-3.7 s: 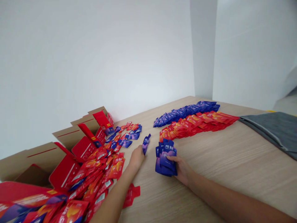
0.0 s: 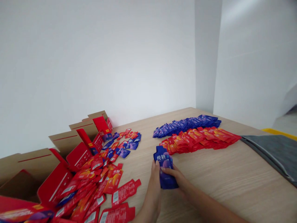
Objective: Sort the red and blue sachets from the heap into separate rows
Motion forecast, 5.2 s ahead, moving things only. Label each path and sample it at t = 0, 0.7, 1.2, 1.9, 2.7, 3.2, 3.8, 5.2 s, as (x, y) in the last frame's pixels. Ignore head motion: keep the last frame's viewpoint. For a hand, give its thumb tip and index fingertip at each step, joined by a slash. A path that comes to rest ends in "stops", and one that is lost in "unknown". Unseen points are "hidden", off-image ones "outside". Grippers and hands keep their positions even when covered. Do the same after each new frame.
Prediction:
stack of blue sachets: (165, 167) (198, 115) (194, 121) hidden hidden hidden hidden hidden
bunch of blue sachets: hidden hidden hidden hidden hidden (130, 147) (143, 175) (151, 170)
left hand: (156, 161)/(159, 158) (157, 136)/(156, 134) (160, 138)/(159, 134) (159, 137)/(158, 134) (131, 149)/(128, 144) (137, 153)/(136, 147) (142, 191)/(147, 175) (151, 164)/(151, 160)
right hand: (163, 167)/(160, 159) (191, 116)/(193, 118) (190, 118)/(193, 116) (196, 127)/(193, 129) (157, 163)/(148, 163) (136, 147)/(135, 146) (151, 178)/(150, 169) (152, 183)/(158, 188)

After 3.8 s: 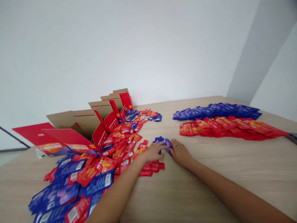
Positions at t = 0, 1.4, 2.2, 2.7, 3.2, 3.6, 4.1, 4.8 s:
bunch of blue sachets: (163, 144) (175, 141) (180, 135) (178, 137) (185, 143) (185, 139) (184, 139) (186, 141)
blue sachet: (158, 118) (158, 118) (166, 119) (174, 137) hidden hidden hidden hidden
left hand: (163, 155)/(168, 145) (176, 136)/(175, 134) (164, 125)/(165, 124) (177, 145)/(173, 140) (182, 152)/(179, 151) (155, 121)/(154, 121) unknown
right hand: (170, 148)/(169, 142) (175, 150)/(179, 156) (180, 140)/(179, 151) (177, 145)/(179, 158) (183, 142)/(178, 143) (183, 136)/(179, 137) (181, 139)/(177, 138) (185, 145)/(181, 143)

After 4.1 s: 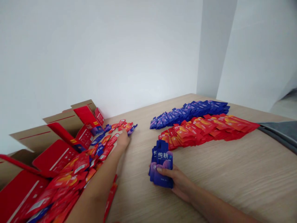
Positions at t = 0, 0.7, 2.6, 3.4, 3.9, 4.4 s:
bunch of blue sachets: (161, 165) (165, 171) (162, 176) (165, 170) (164, 167) (163, 167)
right hand: (157, 169)/(154, 164) (162, 183)/(158, 177) (164, 183)/(158, 174) (161, 184)/(157, 177) (162, 176)/(162, 168) (161, 172)/(159, 166)

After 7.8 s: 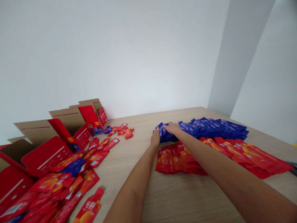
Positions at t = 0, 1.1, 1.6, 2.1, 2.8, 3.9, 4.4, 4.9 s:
left hand: (158, 129)/(160, 128) (153, 130)/(155, 131) (151, 130)/(153, 132) (144, 139)/(145, 136) (89, 169)/(80, 163) (86, 179)/(86, 162) (78, 176)/(78, 173) (77, 168)/(77, 164)
right hand: (163, 126)/(169, 124) (169, 136)/(165, 130) (169, 136)/(168, 130) (150, 172)/(143, 161) outside outside outside outside

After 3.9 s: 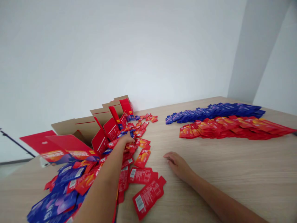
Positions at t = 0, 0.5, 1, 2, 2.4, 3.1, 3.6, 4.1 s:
blue sachet: hidden hidden hidden (189, 139) (182, 143) (178, 150) (194, 116) (216, 107)
blue sachet: hidden (121, 127) (121, 128) (182, 154) (169, 155) (171, 150) (172, 150) (175, 153)
left hand: (134, 140)/(131, 133) (129, 138)/(128, 137) (129, 133)/(128, 132) (177, 141)/(171, 142) (172, 141)/(169, 142) (176, 143)/(172, 141) (169, 140)/(166, 139) (173, 144)/(170, 139)
right hand: (169, 161)/(163, 159) (170, 160)/(164, 159) (170, 160)/(164, 159) (192, 138)/(192, 146) (186, 141)/(186, 146) (181, 145)/(184, 152) (199, 118)/(200, 124) (214, 104)/(214, 106)

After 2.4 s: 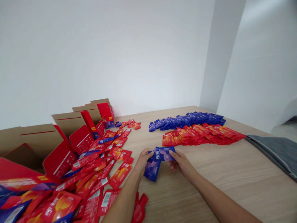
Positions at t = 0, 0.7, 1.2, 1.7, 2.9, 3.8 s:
blue sachet: (166, 154) (161, 162) (176, 125) (193, 116) hidden hidden
blue sachet: (152, 169) (154, 163) (155, 163) (158, 165) (161, 150) (193, 116)
left hand: (156, 152)/(152, 154) (159, 154)/(156, 153) (152, 150)/(149, 149) (156, 155)/(153, 150) (164, 157)/(162, 155) (158, 151)/(160, 158)
right hand: (169, 151)/(169, 157) (164, 156)/(167, 164) (181, 127)/(181, 133) (191, 113)/(192, 115) (162, 153)/(163, 162) (194, 115)/(193, 118)

